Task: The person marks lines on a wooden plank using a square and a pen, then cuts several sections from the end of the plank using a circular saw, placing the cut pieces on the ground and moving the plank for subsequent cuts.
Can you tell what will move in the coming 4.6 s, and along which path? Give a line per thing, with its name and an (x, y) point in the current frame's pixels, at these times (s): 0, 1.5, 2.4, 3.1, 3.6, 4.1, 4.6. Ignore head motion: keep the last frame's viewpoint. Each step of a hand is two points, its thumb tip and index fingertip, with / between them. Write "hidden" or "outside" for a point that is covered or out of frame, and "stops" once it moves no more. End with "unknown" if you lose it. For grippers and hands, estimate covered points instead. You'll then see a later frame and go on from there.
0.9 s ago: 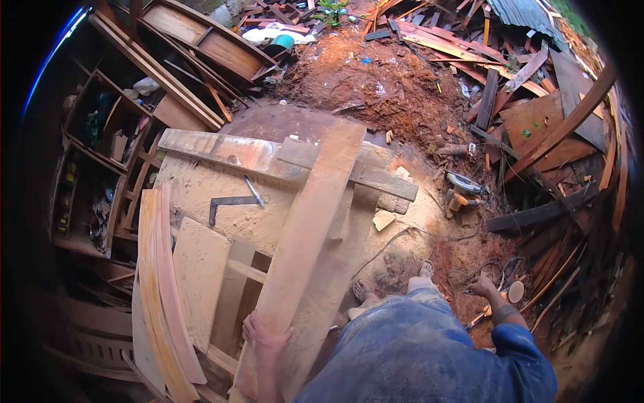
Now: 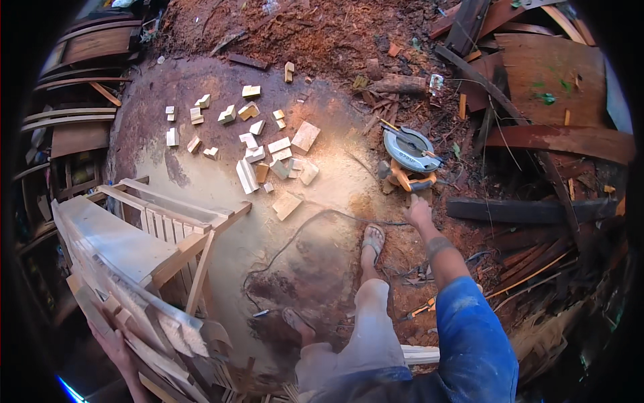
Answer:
orange circular saw: (410, 161) (134, 385) (138, 372) (130, 367) (121, 362) (135, 362) (133, 360)
long light wooden plank: (141, 320) (138, 366) (135, 365) (139, 361) (137, 361) (129, 361) (128, 360)
left hand: (115, 331)/(92, 315) (100, 322)/(101, 307) (114, 326)/(102, 308) (145, 338)/(103, 316) (133, 332)/(99, 309) (102, 316)/(100, 306) (100, 316)/(102, 309)
right hand: (402, 210)/(414, 198) outside outside outside outside outside unknown

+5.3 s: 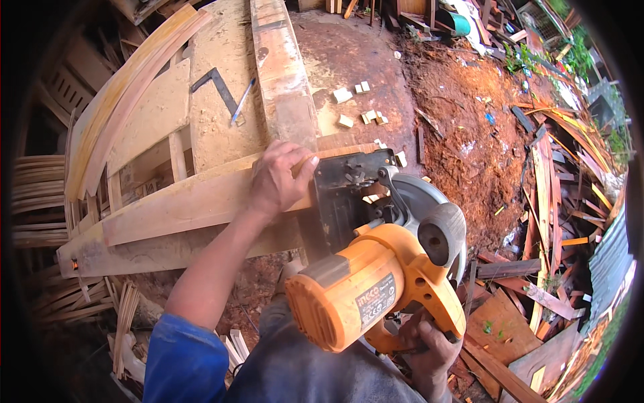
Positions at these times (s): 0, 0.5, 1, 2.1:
orange circular saw: (378, 258) (380, 254) (377, 246) (371, 209)
right hand: (423, 324)/(418, 305) (426, 321)/(420, 298) (423, 315)/(421, 299) (424, 285)/(419, 266)

